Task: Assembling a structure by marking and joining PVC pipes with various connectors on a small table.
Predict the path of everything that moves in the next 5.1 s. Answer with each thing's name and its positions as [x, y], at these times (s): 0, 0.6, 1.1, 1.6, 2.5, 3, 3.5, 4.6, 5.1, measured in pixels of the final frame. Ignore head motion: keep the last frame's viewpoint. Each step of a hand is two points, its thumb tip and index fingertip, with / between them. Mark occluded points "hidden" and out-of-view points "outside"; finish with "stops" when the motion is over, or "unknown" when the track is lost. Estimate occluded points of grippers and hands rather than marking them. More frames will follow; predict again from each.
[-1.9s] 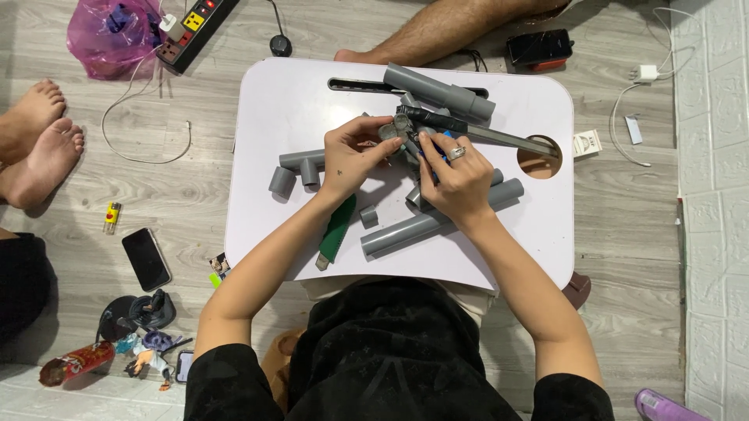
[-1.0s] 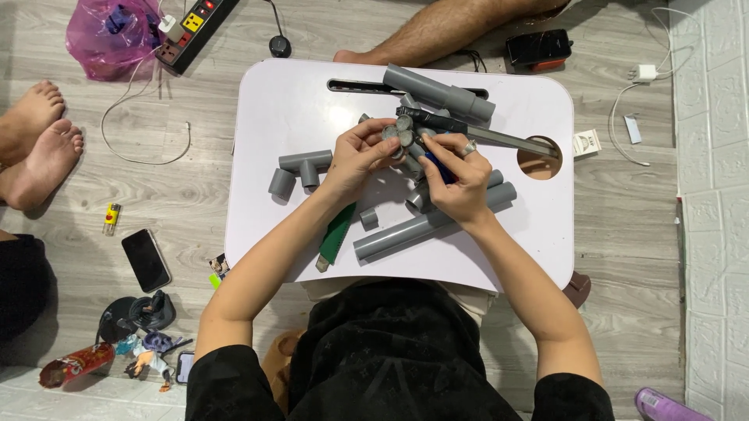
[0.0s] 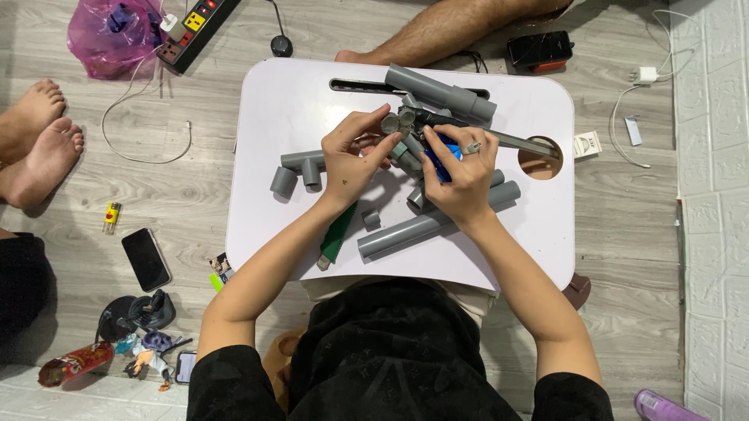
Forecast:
cluster of small gray round caps: [399, 120] [404, 127] [409, 132] [405, 130] [402, 131] [401, 130] [400, 132] [407, 137] [408, 144]
left hand: [401, 135]/[389, 103] [399, 136]/[395, 112] [404, 139]/[403, 118] [402, 139]/[398, 115] [401, 140]/[390, 116] [400, 140]/[388, 119] [402, 143]/[397, 117] [396, 139]/[401, 121] [399, 145]/[397, 124]
right hand: [421, 148]/[420, 127] [420, 150]/[416, 129] [424, 150]/[419, 134] [420, 150]/[418, 132] [428, 145]/[421, 131] [429, 145]/[421, 134] [424, 146]/[417, 139] [422, 157]/[423, 141] [430, 153]/[440, 136]

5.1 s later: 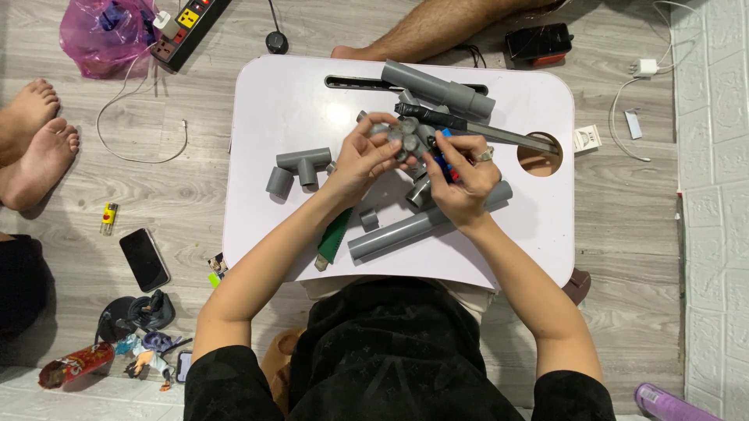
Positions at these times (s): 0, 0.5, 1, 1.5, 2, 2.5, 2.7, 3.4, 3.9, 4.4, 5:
cluster of small gray round caps: [405, 140] [402, 128] [320, 75] [279, 57] [395, 118] [398, 129] stops
blue lighter: [441, 161] [423, 166] [426, 163] [431, 163] [427, 159] stops
left hand: [395, 142]/[393, 120] [409, 148]/[407, 140] [331, 84]/[331, 82] [328, 83]/[318, 71] [394, 132]/[384, 98] [397, 138]/[394, 119] [392, 135]/[390, 118] [396, 137]/[393, 118] [398, 136]/[391, 120] [400, 142]/[395, 126] [402, 143]/[399, 127]
right hand: [427, 149]/[436, 132] [415, 156]/[413, 144] [413, 148]/[410, 134] [415, 148]/[414, 128] [416, 148]/[413, 126] [414, 143]/[412, 121] [414, 144]/[412, 122] [413, 145]/[412, 123] [411, 145]/[410, 124] [413, 145]/[410, 124] [414, 145]/[415, 127]

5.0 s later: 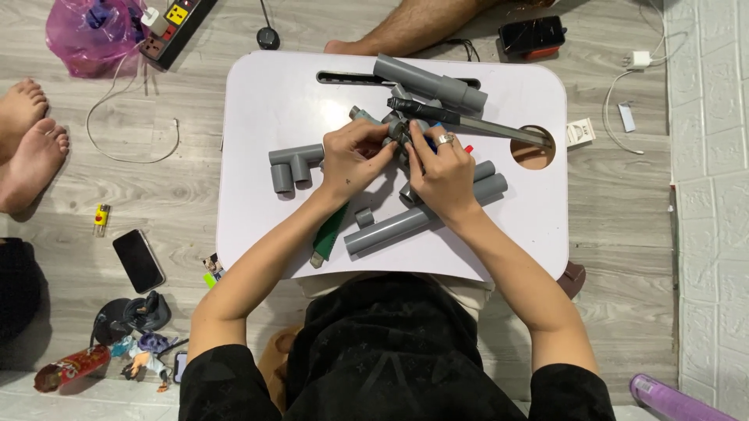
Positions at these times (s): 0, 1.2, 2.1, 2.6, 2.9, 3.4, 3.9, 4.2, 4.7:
cluster of small gray round caps: [396, 127] [395, 125] [400, 129] [401, 131] [398, 130] [372, 138] [367, 145] stops
left hand: [396, 140]/[393, 124] [394, 138]/[386, 116] [397, 140]/[393, 120] [398, 139]/[395, 121] [385, 133]/[383, 99] [394, 139]/[399, 125] [399, 140]/[399, 136] stops

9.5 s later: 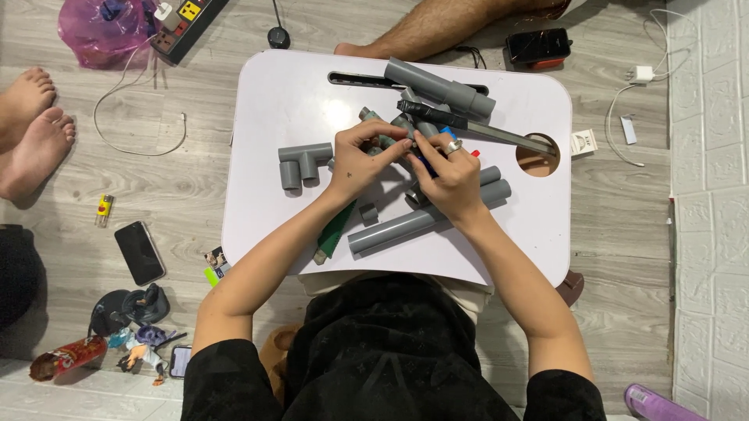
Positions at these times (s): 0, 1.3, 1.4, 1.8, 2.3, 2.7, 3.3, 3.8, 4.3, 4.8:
cluster of small gray round caps: [374, 147] [237, 107] [245, 107] [253, 108] [368, 126] [398, 123] [401, 133] [404, 127] [402, 128] [375, 120]
left hand: [410, 139]/[409, 129] [205, 64]/[176, 69] [211, 62]/[217, 63] [218, 65]/[232, 55] [371, 144]/[368, 99] [391, 131]/[379, 100] [392, 133]/[396, 112] [402, 138]/[400, 117] [406, 145]/[398, 124] [386, 122]/[376, 101]
right hand: [409, 151]/[413, 132] [411, 148]/[416, 128] [406, 150]/[411, 132] [405, 154]/[409, 135] [413, 157]/[406, 127] [417, 150]/[417, 117] [410, 147]/[413, 117] [413, 145]/[410, 121] [414, 146]/[413, 122] [414, 150]/[416, 126]

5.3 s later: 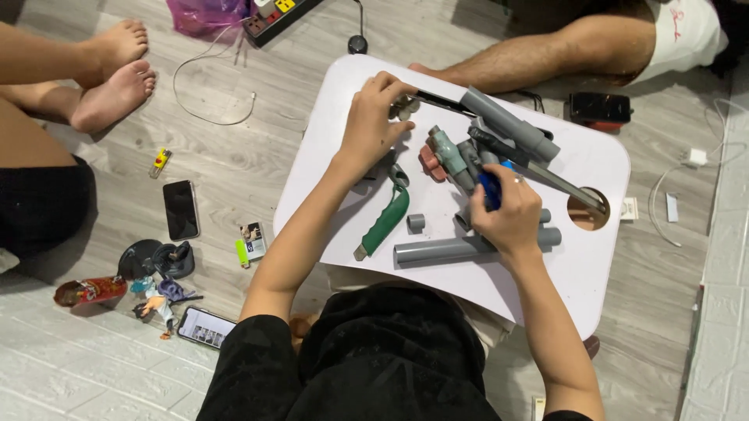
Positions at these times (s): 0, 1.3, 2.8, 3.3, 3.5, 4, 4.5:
cluster of small gray round caps: [405, 108] [437, 149] [421, 130] [421, 119] [418, 113] [410, 107] [406, 109]
left hand: [409, 129]/[413, 94] [440, 164]/[453, 134] [432, 143]/[429, 118] [431, 131]/[430, 94] [425, 125]/[424, 93] [409, 116]/[417, 95] [453, 129]/[440, 107]
right hand: [483, 187]/[488, 166] [474, 182]/[478, 167] [467, 185]/[477, 163] [477, 181]/[484, 151] stops

